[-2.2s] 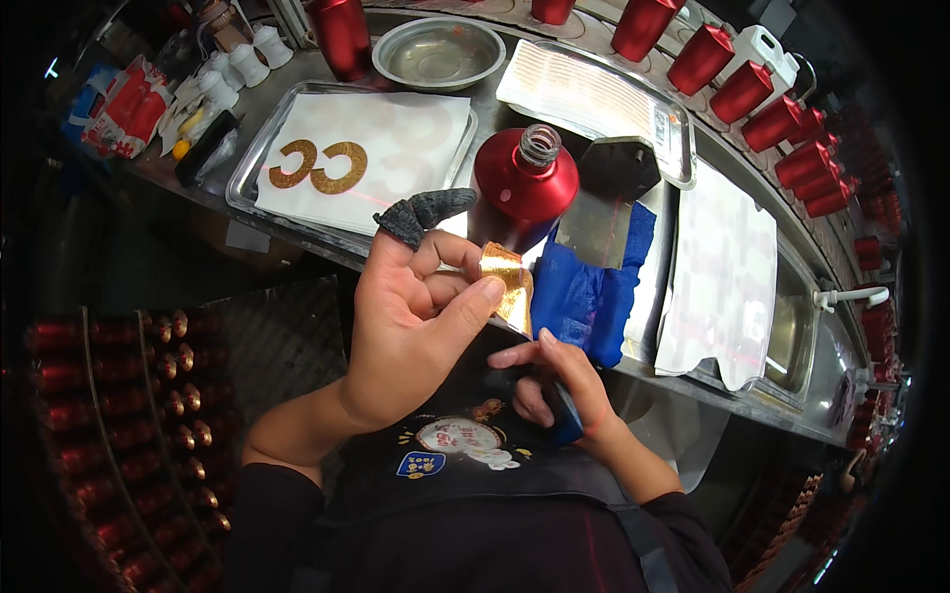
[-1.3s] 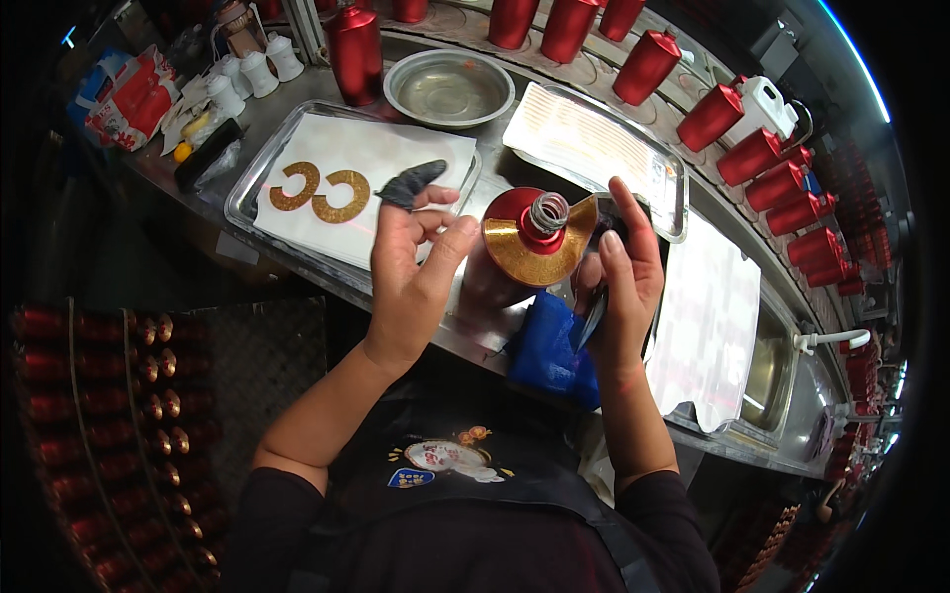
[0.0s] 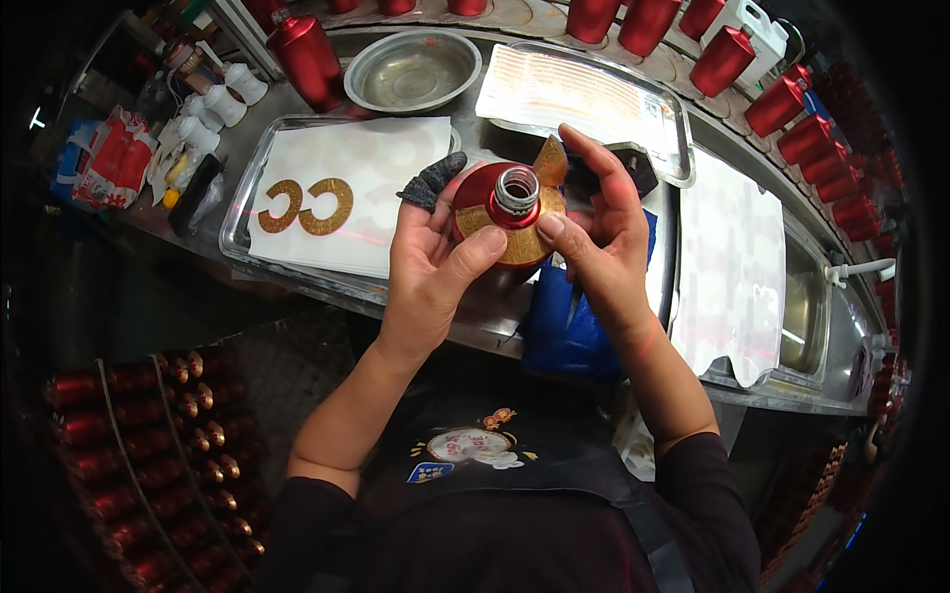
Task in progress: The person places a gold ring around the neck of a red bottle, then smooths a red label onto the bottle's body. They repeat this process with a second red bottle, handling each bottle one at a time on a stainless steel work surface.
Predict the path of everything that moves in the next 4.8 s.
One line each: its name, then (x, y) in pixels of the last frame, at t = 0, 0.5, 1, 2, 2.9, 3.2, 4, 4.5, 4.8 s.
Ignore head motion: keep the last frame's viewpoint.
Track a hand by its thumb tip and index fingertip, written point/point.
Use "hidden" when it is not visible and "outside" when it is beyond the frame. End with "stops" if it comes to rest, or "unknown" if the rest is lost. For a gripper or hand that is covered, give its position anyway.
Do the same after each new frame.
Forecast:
red metallic bottle: (505, 225) (496, 220) (499, 220) (498, 224) (503, 234) (502, 241) (496, 245) (483, 249) (484, 247)
gold C-shaped ring decal: (520, 245) (519, 241) (514, 230) (509, 232) (504, 245) (502, 250) (496, 265) (486, 278) (481, 273)
left hand: (497, 233)/(462, 161) (523, 302)/(486, 219) (541, 301)/(513, 249) (514, 272)/(497, 229) (524, 288)/(479, 175) (512, 302)/(486, 180) (511, 246)/(495, 165) (489, 266)/(488, 184) (502, 267)/(494, 191)
right hand: (541, 218)/(564, 132) (536, 228)/(567, 131) (539, 209)/(563, 126) (538, 198)/(540, 124) (538, 203)/(541, 126) (541, 213)/(547, 131) (542, 249)/(536, 193) (509, 260)/(521, 211) (517, 251)/(522, 207)

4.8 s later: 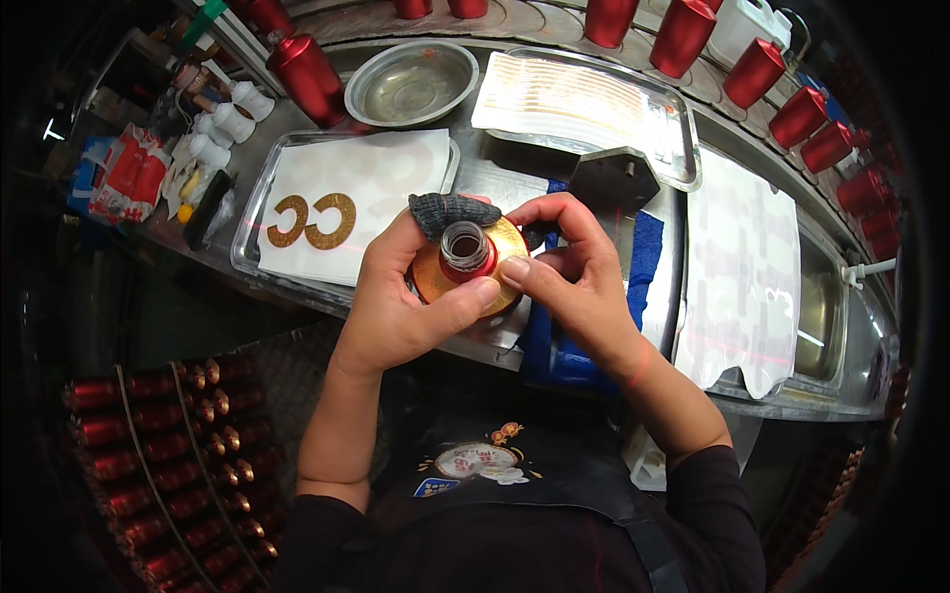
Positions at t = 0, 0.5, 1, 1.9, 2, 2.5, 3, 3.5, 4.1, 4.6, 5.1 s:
red metallic bottle: (468, 264) (469, 268) (468, 266) (470, 269) (470, 267) (472, 266) (477, 272) (493, 270) (493, 264) (501, 259) (492, 271)
gold C-shaped ring decal: (469, 289) (470, 291) (479, 290) (472, 283) (473, 289) (478, 287) (484, 282) (491, 279) (491, 275) (512, 268) (490, 268)
blue scraper card: hidden hidden hidden (577, 256) (579, 286) (571, 215) (520, 287) (503, 298) (503, 298) (484, 359) (520, 308)
left hand: (487, 284)/(480, 206) (493, 281)/(484, 212) (486, 274)/(478, 207) (490, 290)/(467, 200) (490, 318)/(468, 208) (491, 321)/(473, 217) (460, 284)/(478, 201) (524, 304)/(477, 222) (526, 296)/(471, 225) (550, 296)/(464, 219) (529, 313)/(474, 216)
right hand: (504, 267)/(513, 221) (502, 261)/(514, 220) (505, 250)/(512, 217) (582, 196)/(560, 198) (581, 251)/(580, 221) (554, 186)/(565, 160) (541, 303)/(523, 301) (521, 317)/(496, 315) (528, 314)/(494, 316) (508, 357)/(481, 353) (520, 311)/(513, 303)

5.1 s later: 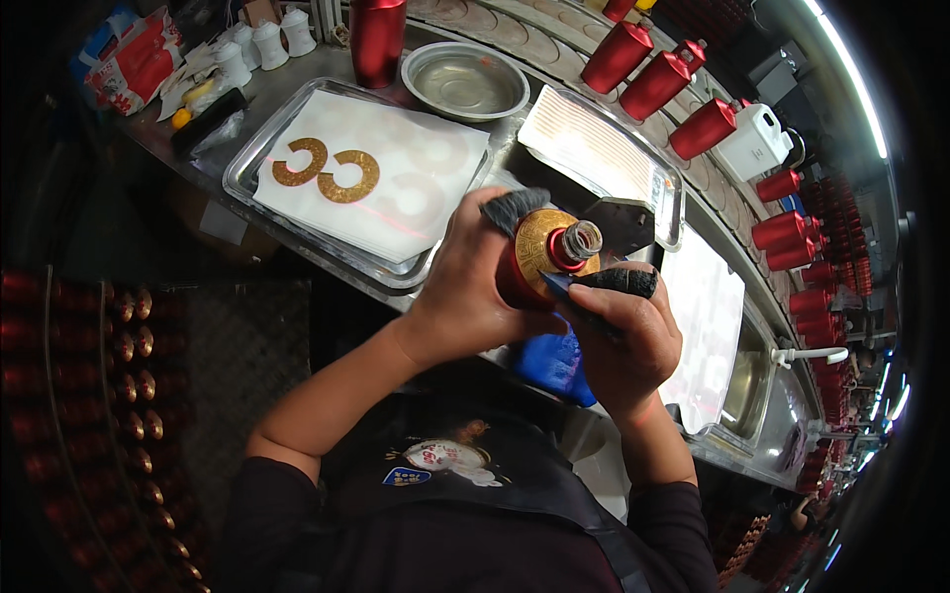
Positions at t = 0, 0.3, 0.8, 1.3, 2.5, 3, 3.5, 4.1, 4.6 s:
red metallic bottle: (542, 262) (543, 261) (532, 255) (527, 255) (522, 254) (521, 257) (530, 252) (513, 236) (598, 331)
gold C-shaped ring decal: (540, 259) (539, 261) (525, 266) (520, 265) (525, 276) (525, 283) (535, 270) (516, 236) (619, 256)
blue scraper card: (572, 296) (574, 303) (565, 294) (540, 327) (599, 238) (531, 164) (612, 227) (520, 316) hidden
left hand: (556, 308)/(549, 212) (561, 309)/(534, 209) (541, 302)/(521, 204) (549, 296)/(512, 216) (527, 315)/(519, 214) (501, 327)/(507, 175) (539, 310)/(526, 210) (533, 286)/(495, 207) (637, 309)/(594, 245)
right hand: (562, 301)/(575, 289) (562, 305)/(579, 292) (556, 305)/(575, 285) (546, 326)/(556, 311) (586, 221)/(592, 208) (512, 185)/(517, 165) (595, 233)/(605, 216) (530, 326)/(533, 313) (568, 414)/(618, 344)

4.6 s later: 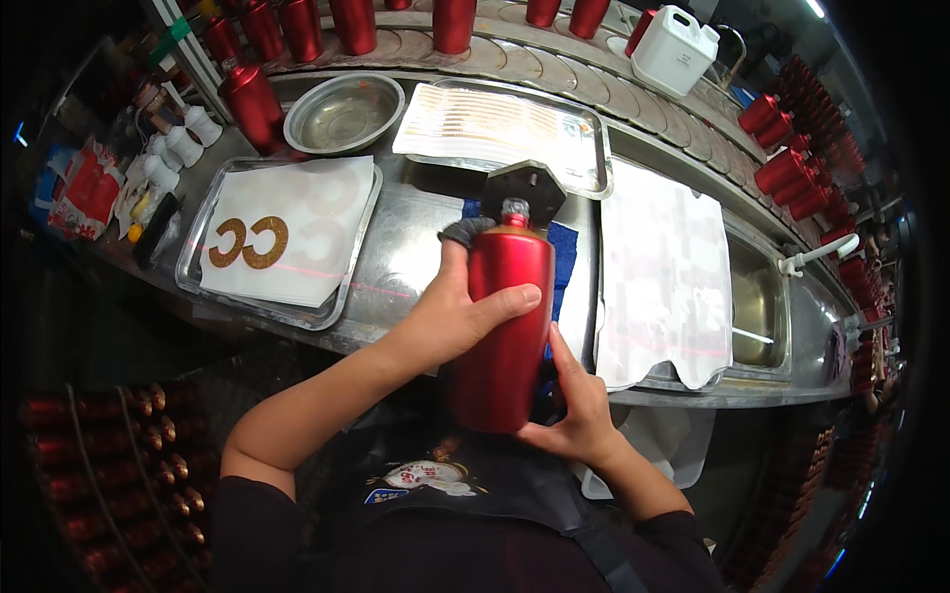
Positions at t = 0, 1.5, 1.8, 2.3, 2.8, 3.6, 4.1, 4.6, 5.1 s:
red metallic bottle: (505, 323) (516, 280) stops
blue scraper card: hidden (613, 225) (623, 409) hidden hidden (580, 428) (574, 426) (572, 426) (565, 429)
thin red-gold label strip: hidden hidden (554, 330) (513, 366) (510, 367) (524, 367) stops
left hand: (541, 287)/(491, 230) (594, 139)/(580, 117) (510, 323)/(502, 255) (475, 361)/(462, 321) (478, 362)/(462, 285) (498, 361)/(464, 275) (493, 359)/(459, 272) (490, 359)/(459, 276) (504, 371)/(464, 279)
right hand: (515, 412)/(544, 327) (573, 173)/(563, 143) (597, 341)/(596, 344) (553, 373)/(559, 380) (549, 371)/(554, 376) (566, 367)/(568, 375) (563, 363)/(564, 373) (562, 362)/(563, 372) (555, 364)/(561, 372)

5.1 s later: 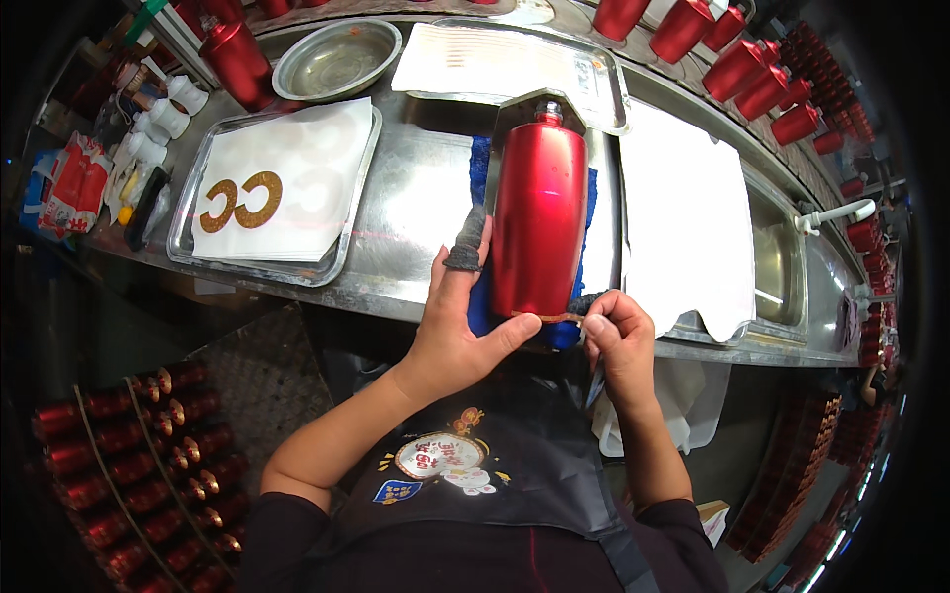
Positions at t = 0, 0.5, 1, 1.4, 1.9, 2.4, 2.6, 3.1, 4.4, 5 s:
thin red-gold label strip: (551, 317) (549, 334) (540, 352) (530, 365) (533, 346) (540, 331) (538, 325) (535, 315) stops
left hand: (529, 320)/(480, 218) (535, 336)/(484, 229) (517, 344)/(484, 247) (498, 337)/(478, 250) (515, 328)/(483, 248) (509, 353)/(510, 303) (505, 354)/(502, 323) (485, 351)/(492, 314) (506, 322)/(515, 268) (488, 321)/(503, 290)
right hand: (583, 311)/(590, 321) (555, 331)/(581, 329) (552, 356)/(578, 349) (548, 356)/(575, 348) (549, 345)/(577, 338) (547, 326)/(571, 327) (546, 321)/(570, 324) (567, 315)/(572, 317) (564, 322)/(571, 324) (571, 323)/(579, 326)

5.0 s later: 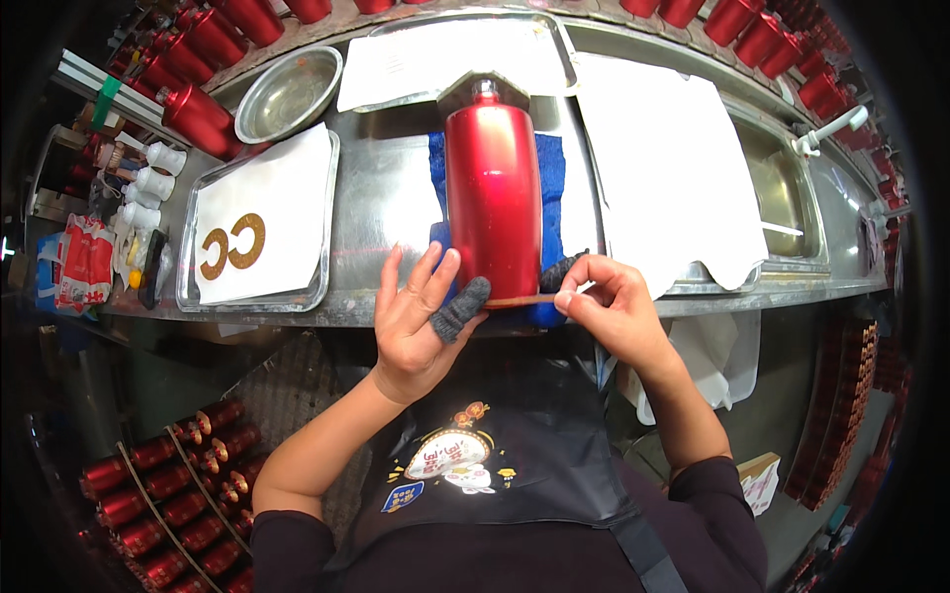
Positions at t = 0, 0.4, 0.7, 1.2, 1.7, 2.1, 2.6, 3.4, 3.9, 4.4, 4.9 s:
left hand: (475, 313)/(478, 281) (485, 303)/(473, 257) (510, 298)/(491, 249) (473, 331)/(461, 301) (486, 323)/(493, 303) (508, 306)/(507, 262) (477, 330)/(473, 301) (474, 330)/(455, 286) (475, 327)/(469, 299) (511, 311)/(516, 287) (473, 328)/(461, 294)

